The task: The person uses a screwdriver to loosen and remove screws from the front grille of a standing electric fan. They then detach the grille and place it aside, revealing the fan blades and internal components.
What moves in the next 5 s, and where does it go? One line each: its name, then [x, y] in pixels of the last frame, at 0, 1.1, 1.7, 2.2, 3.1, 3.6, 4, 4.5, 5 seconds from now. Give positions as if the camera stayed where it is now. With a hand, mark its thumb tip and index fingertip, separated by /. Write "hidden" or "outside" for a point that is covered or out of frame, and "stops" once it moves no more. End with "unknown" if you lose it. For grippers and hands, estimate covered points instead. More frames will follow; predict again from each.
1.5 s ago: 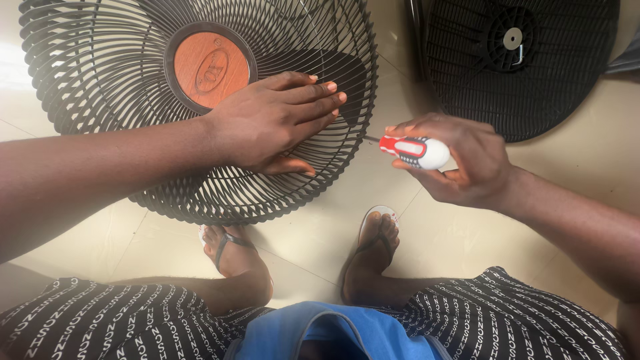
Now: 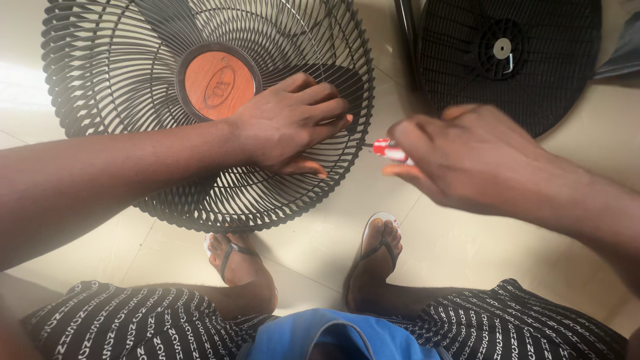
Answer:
red, white and blue flag-pattern screwdriver: [392, 151] [398, 151] [399, 143] [391, 141] [407, 130] [397, 141] [401, 136] [403, 142] [360, 188]
black fan head with round grille and orange badge: [219, 84] [222, 83] [223, 82] [221, 82] [224, 80] [226, 80] [226, 80] [221, 77] [188, 78]
left hand: [322, 179]/[348, 118] [325, 178]/[347, 117] [327, 173]/[349, 115] [324, 171]/[345, 111] [325, 169]/[347, 113] [326, 169]/[348, 116] [325, 169]/[346, 115] [321, 166]/[342, 113] [244, 185]/[290, 155]
right hand: [399, 177]/[412, 145] [404, 180]/[406, 141] [403, 169]/[419, 131] [388, 163]/[401, 125] [411, 151]/[448, 119] [402, 163]/[409, 127] [402, 161]/[425, 123] [401, 164]/[431, 140] [352, 216]/[350, 193]

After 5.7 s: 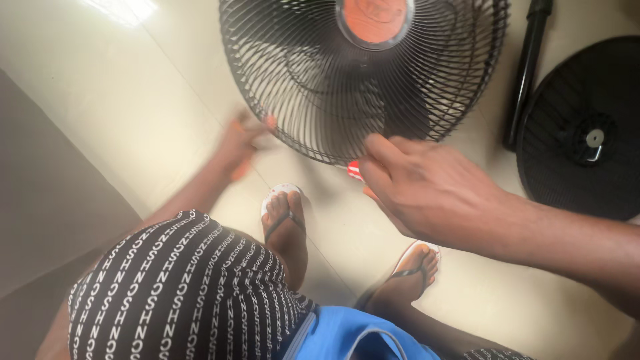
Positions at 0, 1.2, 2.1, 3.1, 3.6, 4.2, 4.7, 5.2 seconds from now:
red, white and blue flag-pattern screwdriver: [356, 170] [401, 175] [361, 165] [338, 160] [347, 157] [344, 150] [325, 156] [340, 156]
black fan head with round grille and orange badge: [374, 20] [375, 19] [370, 9] [348, 16] [353, 19] [358, 14] [357, 9] [357, 5]
left hand: [276, 121]/[266, 103] [321, 140]/[315, 125] [322, 140]/[317, 125] [329, 133]/[331, 130] [329, 134]/[333, 130] [329, 133]/[334, 133] [327, 131]/[334, 134] [322, 128]/[334, 134]
right hand: [381, 191]/[387, 178] [416, 197]/[409, 170] [371, 178]/[390, 167] [358, 186]/[354, 176] [353, 170]/[369, 147] [338, 163]/[362, 130] [338, 166]/[350, 148] [380, 159]/[359, 139]

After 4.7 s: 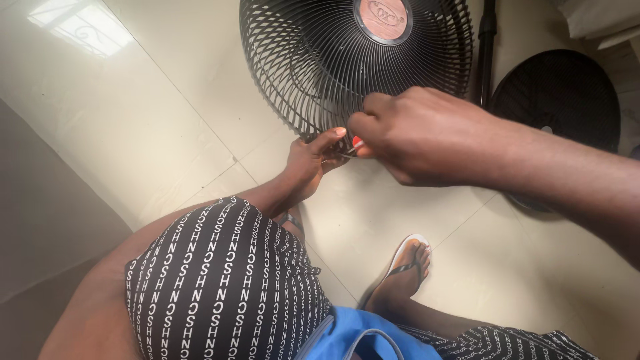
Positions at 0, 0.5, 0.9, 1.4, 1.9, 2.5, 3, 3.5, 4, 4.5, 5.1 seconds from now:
red, white and blue flag-pattern screwdriver: [357, 143] [367, 145] [379, 141] [368, 152] [375, 135] [370, 139] [365, 142] [370, 145] [366, 143] [376, 130] [363, 142]
right hand: [369, 153]/[381, 135] [406, 147]/[385, 129] [379, 159]/[411, 133] [388, 159]/[371, 148] [365, 148]/[385, 128] [390, 146]/[379, 139] [396, 148]/[376, 132] [376, 157]/[393, 135] [391, 144]/[368, 139] [373, 143]/[387, 124] [362, 157]/[374, 135]

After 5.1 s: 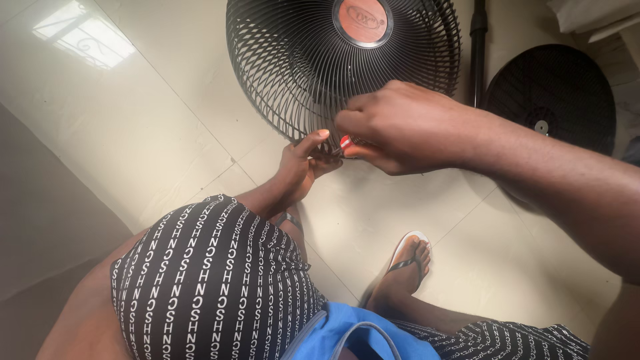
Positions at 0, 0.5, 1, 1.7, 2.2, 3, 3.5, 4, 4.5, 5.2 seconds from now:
red, white and blue flag-pattern screwdriver: [346, 142] [352, 152] [358, 134] [348, 151] [366, 134] [387, 93] [475, 25] outside hidden hidden
black fan head with round grille and orange badge: [363, 20] [362, 22] [359, 23] [358, 20] [361, 25] [362, 28] [366, 90] stops
left hand: [322, 133]/[331, 141] [322, 136]/[332, 144] [324, 138]/[332, 147] [326, 138]/[336, 145] [327, 142]/[337, 148] [327, 151]/[333, 158] [222, 150]/[226, 143] outside unknown
right hand: [346, 157]/[357, 135] [370, 154]/[351, 148] [347, 148]/[363, 125] [359, 160]/[355, 143] [344, 149]/[367, 119] [376, 71]/[406, 68] outside outside unknown

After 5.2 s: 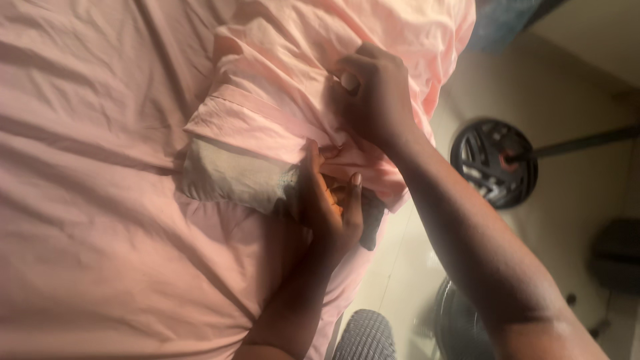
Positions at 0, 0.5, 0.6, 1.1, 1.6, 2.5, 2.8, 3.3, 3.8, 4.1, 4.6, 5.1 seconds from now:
red, white and blue flag-pattern screwdriver: [349, 81] [325, 66] [331, 58] [434, 97] [467, 241] [569, 303] [557, 325] [560, 330] [531, 318] [519, 335] [513, 333] [516, 313]
left hand: [356, 178]/[313, 141] [346, 165]/[302, 130] [346, 167]/[301, 132] [372, 195]/[332, 154] [407, 229]/[422, 216] [375, 281]/[376, 285] [370, 251]/[373, 253] [378, 250]/[382, 249] [387, 274]/[390, 271] [376, 273]/[376, 271] [497, 254]/[476, 246] [471, 258]/[477, 263]
right hand: [332, 79]/[334, 74] [320, 63]/[322, 64] [322, 67]/[327, 66] [393, 84]/[397, 90] [437, 234]/[446, 232] [504, 295]/[516, 308] [545, 320]/[542, 313] [544, 323]/[541, 314] [517, 310]/[516, 303] [508, 328]/[506, 318] [507, 332]/[509, 323] [506, 304]/[509, 297]

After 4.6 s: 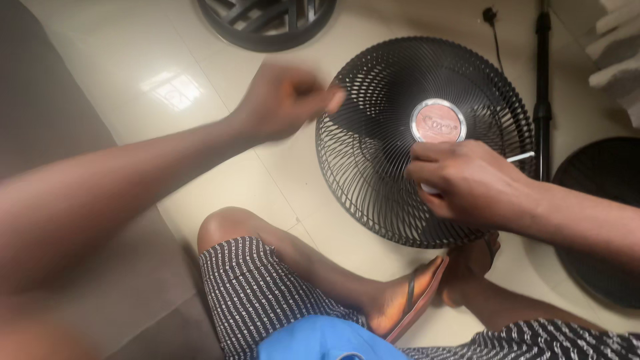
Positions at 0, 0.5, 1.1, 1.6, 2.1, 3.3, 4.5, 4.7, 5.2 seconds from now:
red, white and blue flag-pattern screwdriver: [434, 186] [415, 167] [381, 137] [498, 109] [501, 127] [507, 135] [350, 111] [350, 117] [351, 158]
black fan head with round grille and orange badge: [437, 126] [437, 126] [437, 126] [433, 115] [434, 125] [435, 133] [383, 99] stops
small screw: hidden hidden [352, 132] hidden hidden hidden [330, 166] [328, 164] [323, 157]
left hand: [337, 101]/[310, 115] [324, 129]/[336, 129] [338, 132]/[347, 135] [280, 108]/[289, 99] [287, 100]/[295, 95] [320, 144]/[321, 137] [329, 172]/[328, 164] [327, 168]/[327, 160] [326, 165]/[319, 151]
right hand: [427, 191]/[421, 178] [397, 164]/[393, 153] [352, 140]/[359, 125] [383, 150]/[409, 76] [391, 172]/[411, 100] [407, 186]/[418, 105] [341, 107]/[358, 77] [346, 115]/[360, 84] [333, 158]/[323, 148]

